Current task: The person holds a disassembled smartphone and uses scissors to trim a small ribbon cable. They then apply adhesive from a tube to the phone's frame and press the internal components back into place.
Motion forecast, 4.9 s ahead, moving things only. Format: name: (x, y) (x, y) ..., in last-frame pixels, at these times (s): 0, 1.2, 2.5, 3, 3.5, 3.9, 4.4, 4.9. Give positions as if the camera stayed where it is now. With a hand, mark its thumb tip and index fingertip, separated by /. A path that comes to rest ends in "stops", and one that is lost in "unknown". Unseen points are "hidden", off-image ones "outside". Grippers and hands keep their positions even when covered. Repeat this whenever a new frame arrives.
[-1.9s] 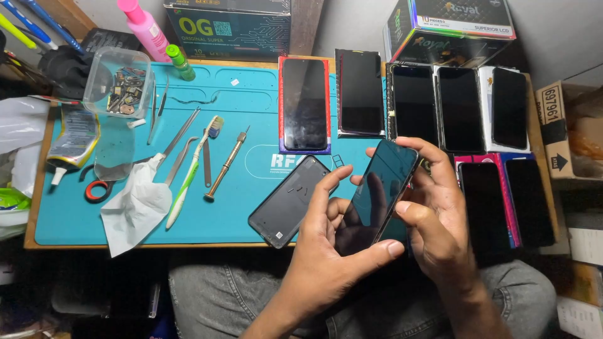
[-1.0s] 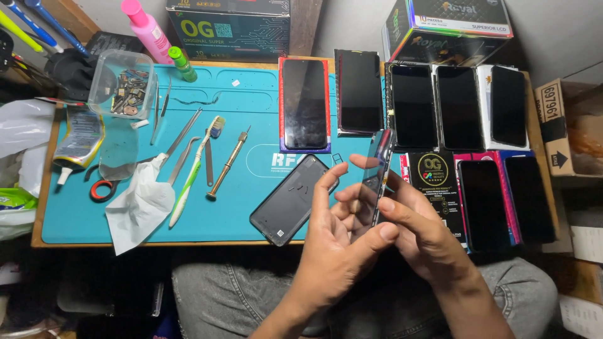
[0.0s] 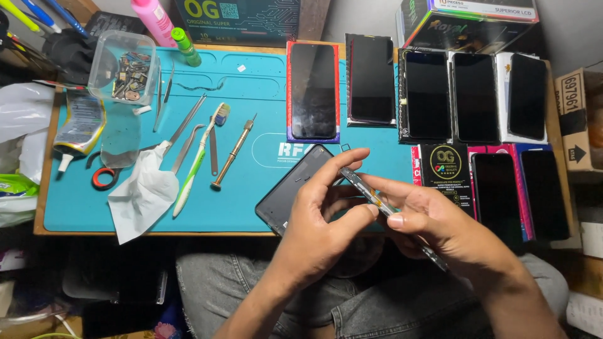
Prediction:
right hand: (387, 220)/(348, 178) (380, 221)/(361, 170) (376, 228)/(362, 169) stops

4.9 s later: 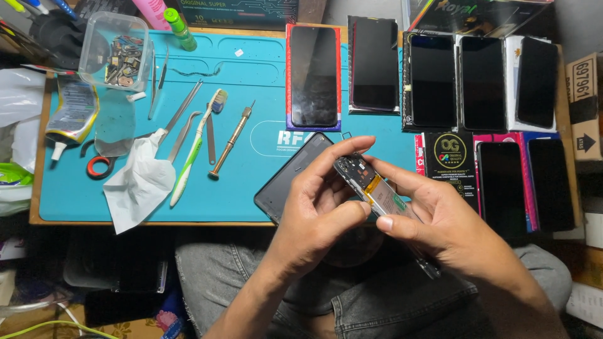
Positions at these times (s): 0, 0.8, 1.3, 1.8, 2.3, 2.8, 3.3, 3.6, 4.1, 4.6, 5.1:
disassembled smartphone: (386, 209) (386, 210) (386, 210) (386, 211) (395, 203) (389, 210) (388, 209) (387, 209) (385, 209) (387, 212) (414, 168)
left hand: (366, 206)/(372, 142) (367, 207)/(373, 145) (367, 206)/(374, 146) (361, 206)/(373, 144) (348, 181)/(347, 137) (372, 200)/(371, 150) (371, 199)/(371, 149) (370, 199)/(370, 148) (365, 200)/(369, 149) (369, 206)/(372, 151) (390, 203)/(356, 155)
right hand: (379, 221)/(362, 159) (378, 220)/(362, 161) (379, 222)/(363, 161) (379, 217)/(358, 165) (397, 206)/(351, 168) (387, 216)/(364, 167) (386, 215)/(366, 162) (383, 214)/(364, 162) (380, 217)/(366, 158) (382, 222)/(368, 158) (419, 165)/(391, 138)

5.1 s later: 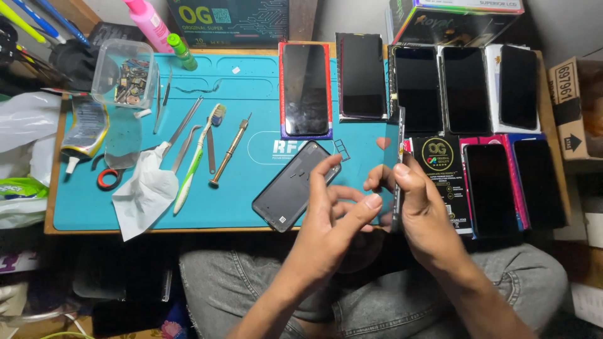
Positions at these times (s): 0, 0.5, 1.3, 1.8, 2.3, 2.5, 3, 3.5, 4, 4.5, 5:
disassembled smartphone: (399, 169) (378, 181) (372, 177) (373, 177) (376, 179) (377, 180) (375, 179) (372, 172) (435, 181) (444, 184) (439, 184)
left hand: (374, 201)/(344, 159) (382, 217)/(366, 157) (386, 217)/(352, 143) (388, 219)/(354, 144) (389, 222)/(358, 147) (390, 222)/(358, 146) (389, 220)/(357, 146) (383, 215)/(346, 142) (375, 214)/(363, 171) (258, 180)/(251, 162) (249, 180)/(249, 172)
right hand: (402, 165)/(377, 142) (384, 185)/(366, 152) (393, 174)/(387, 120) (396, 178)/(389, 122) (398, 179)/(392, 124) (400, 180)/(393, 124) (398, 178)/(391, 123) (403, 184)/(386, 120) (450, 184)/(444, 158) (453, 182)/(456, 154) (440, 191)/(467, 149)

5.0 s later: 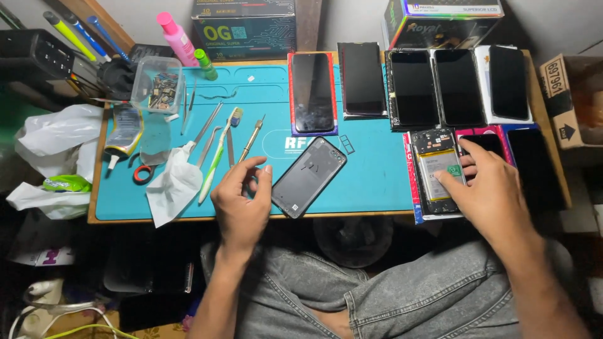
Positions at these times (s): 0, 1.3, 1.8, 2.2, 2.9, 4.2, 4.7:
scissors with black and red handles: (149, 168) (149, 168) (149, 168) (149, 165) (145, 169) (298, 201) (329, 180)
small black ribbon cable: (218, 96) (217, 97) (299, 143) (336, 140) (356, 137) (351, 154) (351, 161)
left hand: (266, 169)/(266, 162) (218, 102)/(217, 94) (281, 145)/(285, 136) (119, 175)/(127, 159) (104, 180)/(112, 175) (313, 221)/(313, 226) (351, 186)/(353, 174)
right hand: (440, 177)/(462, 138) (369, 145)/(362, 150) (350, 136)/(327, 145) (336, 140)/(332, 140) (349, 144)/(347, 139) (355, 147)/(356, 144) (362, 152)/(358, 150)

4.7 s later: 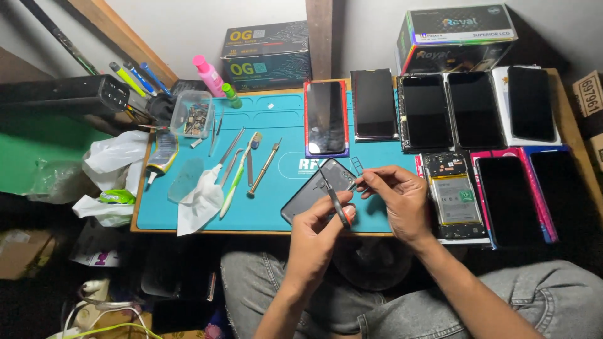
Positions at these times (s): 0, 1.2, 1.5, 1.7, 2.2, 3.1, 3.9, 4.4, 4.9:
scissors with black and red handles: (336, 202) (378, 191) (383, 191) (381, 191) (384, 193) (385, 194) (393, 194) (388, 197) (396, 191)
small black ribbon cable: (357, 184) (398, 181) (404, 181) (405, 180) (404, 183) (405, 179) (410, 174) (411, 174) (406, 175)
left hand: (352, 209)/(356, 197) (395, 203)/(388, 196) (398, 203)/(393, 202) (397, 203)/(392, 201) (398, 208)/(393, 207) (400, 208)/(395, 208) (395, 223)/(386, 228) (392, 223)/(386, 228) (397, 219)/(387, 224)
right hand: (367, 175)/(364, 174) (401, 170)/(398, 164) (407, 169)/(409, 163) (405, 171)/(412, 163) (406, 176)/(410, 159) (406, 180)/(413, 155) (410, 178)/(421, 154) (413, 178)/(425, 153) (406, 185)/(416, 158)

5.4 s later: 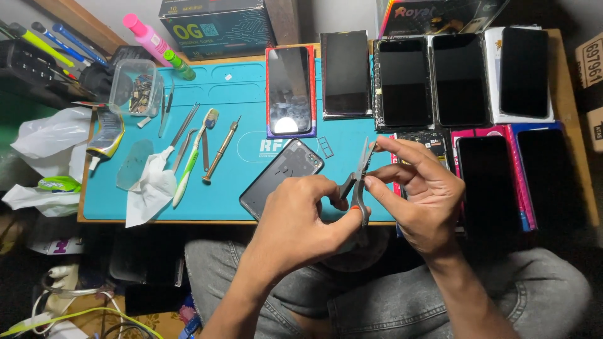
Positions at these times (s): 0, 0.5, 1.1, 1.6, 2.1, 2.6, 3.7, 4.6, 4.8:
small black ribbon cable: (369, 158) (374, 162) (376, 166) (376, 166) (376, 168) (374, 171) stops
right hand: (365, 178)/(383, 140) (378, 165)/(388, 146) (382, 162)/(394, 150) (380, 163)/(394, 153) (378, 167)/(391, 153) (376, 168)/(387, 153) stops

